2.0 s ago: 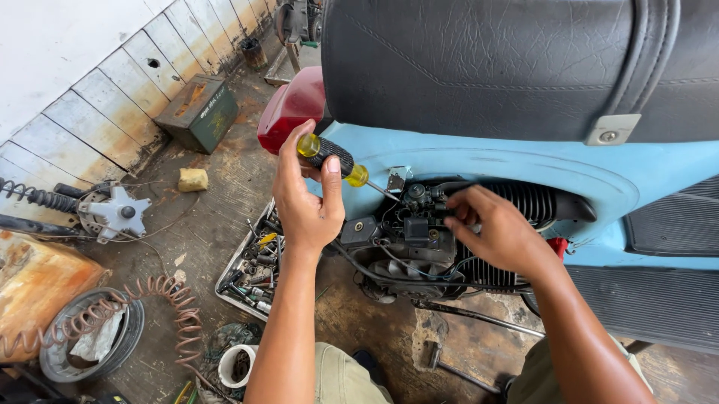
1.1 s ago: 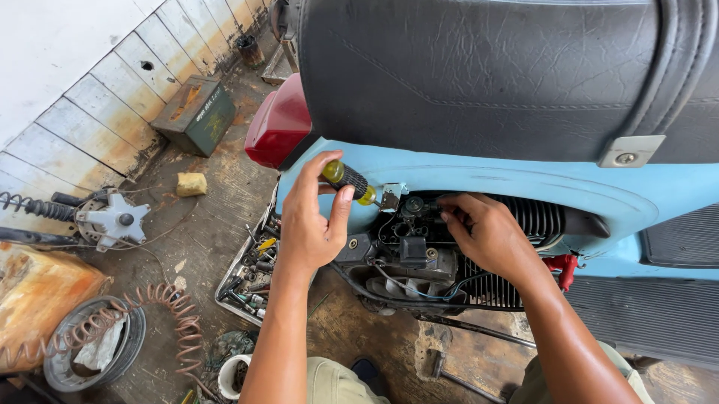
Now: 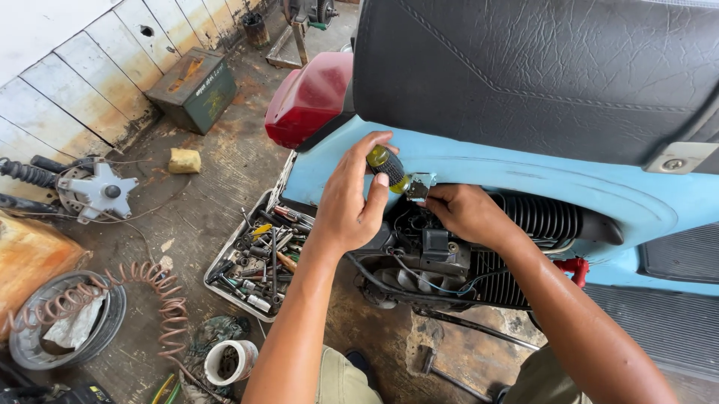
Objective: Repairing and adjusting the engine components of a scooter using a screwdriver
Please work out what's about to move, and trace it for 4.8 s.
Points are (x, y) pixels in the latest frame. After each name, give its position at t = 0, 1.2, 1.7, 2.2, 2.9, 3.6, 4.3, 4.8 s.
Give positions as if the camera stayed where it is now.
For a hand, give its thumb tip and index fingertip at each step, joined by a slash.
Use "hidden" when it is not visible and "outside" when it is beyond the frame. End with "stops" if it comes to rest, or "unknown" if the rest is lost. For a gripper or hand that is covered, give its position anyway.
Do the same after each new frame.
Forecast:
yellow and black handled screwdriver: (389, 169) (377, 162) (389, 170) (398, 179) (389, 188) outside outside outside
left hand: (382, 173)/(389, 133) (388, 161)/(368, 135) (401, 167)/(384, 150) (382, 158)/(401, 168) (370, 173)/(394, 177) outside outside outside
right hand: (431, 205)/(422, 202) (471, 201)/(457, 189) (474, 206)/(463, 193) (463, 202)/(451, 192) (506, 216)/(493, 203) (714, 254)/(706, 238) (715, 191)/(713, 172) outside/(708, 175)

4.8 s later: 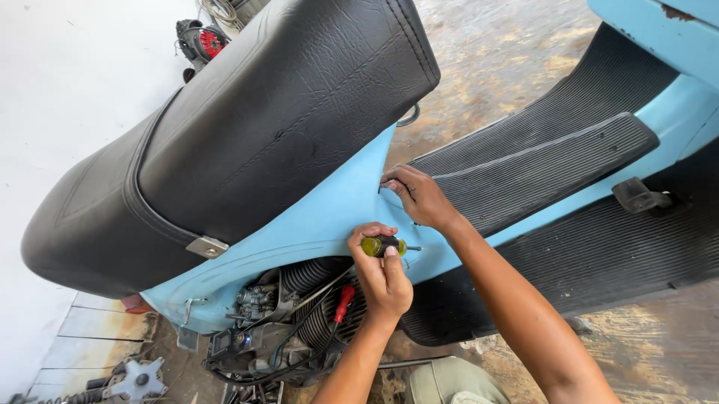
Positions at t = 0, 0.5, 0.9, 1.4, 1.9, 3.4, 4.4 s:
yellow and black handled screwdriver: (385, 247) (384, 244) (373, 256) (263, 291) (86, 403) (106, 346) (108, 347)
left hand: (391, 247)/(385, 235) (393, 244)/(386, 232) (380, 254)/(373, 241) (278, 293)/(259, 270) (90, 402)/(59, 364) (111, 341)/(82, 329) (119, 342)/(88, 328)
right hand: (388, 182)/(382, 185) (394, 170)/(394, 190) (419, 175)/(411, 189) (323, 309)/(329, 299) (189, 383)/(179, 366) (218, 312)/(211, 306) (214, 319)/(210, 312)

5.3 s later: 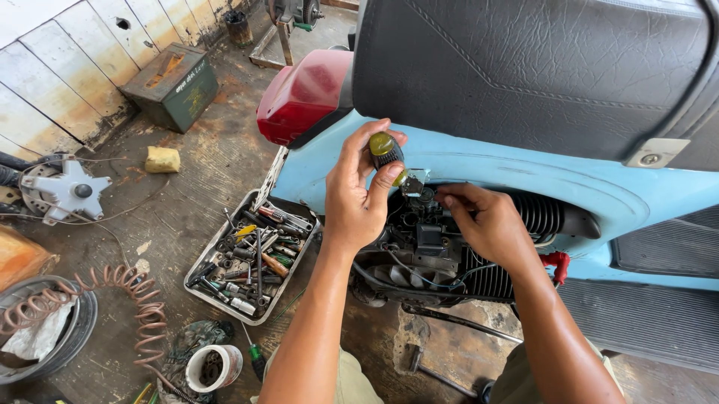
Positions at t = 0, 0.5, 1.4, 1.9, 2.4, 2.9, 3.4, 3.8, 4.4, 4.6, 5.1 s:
yellow and black handled screwdriver: (389, 157) (391, 158) (383, 160) (377, 160) (377, 159) (381, 159) (377, 158) (382, 165) (476, 172) (479, 169) (470, 157)
left hand: (401, 160)/(387, 121) (404, 162)/(390, 124) (397, 161)/(380, 127) (388, 161)/(380, 124) (402, 156)/(379, 124) (397, 157)/(384, 124) (399, 154)/(378, 124) (396, 169)/(383, 123) (493, 185)/(507, 141) (494, 180)/(509, 141) (491, 157)/(494, 132)
right hand: (452, 202)/(441, 191) (418, 204)/(417, 201) (414, 201)/(417, 203) (423, 201)/(421, 201) (430, 201)/(424, 194) (428, 199)/(424, 194) (446, 200)/(443, 193) (473, 201)/(468, 192) (469, 200)/(461, 190) (467, 201)/(460, 205) (469, 198)/(461, 187)

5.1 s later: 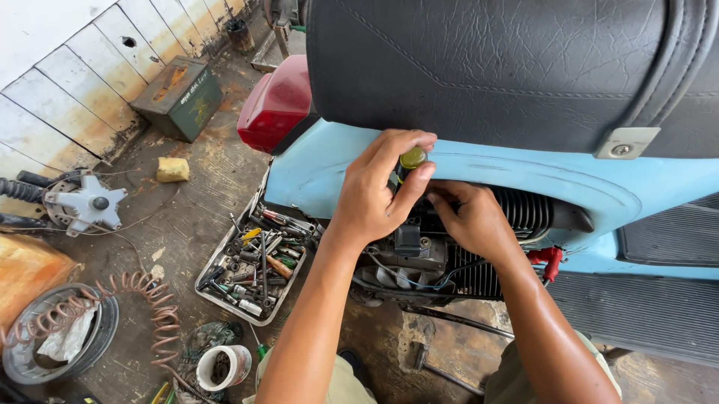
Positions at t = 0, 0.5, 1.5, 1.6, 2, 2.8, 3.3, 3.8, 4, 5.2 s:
yellow and black handled screwdriver: (411, 164) (406, 160) (408, 170) (407, 170) (408, 170) (411, 170) (415, 177) (402, 176) stops
left hand: (432, 163)/(433, 138) (425, 142)/(417, 142) (429, 178)/(422, 134) (427, 179)/(420, 136) (417, 179)/(425, 135) (426, 178)/(427, 139) (435, 184)/(435, 142) (426, 180)/(422, 136) stops
right hand: (438, 199)/(431, 189) (442, 194)/(433, 183) (428, 193)/(421, 191) (428, 193)/(420, 189) (428, 193)/(417, 184) (420, 192)/(425, 195) (418, 194)/(431, 202) (415, 192)/(428, 199) (418, 188)/(424, 198) (417, 192)/(434, 201)

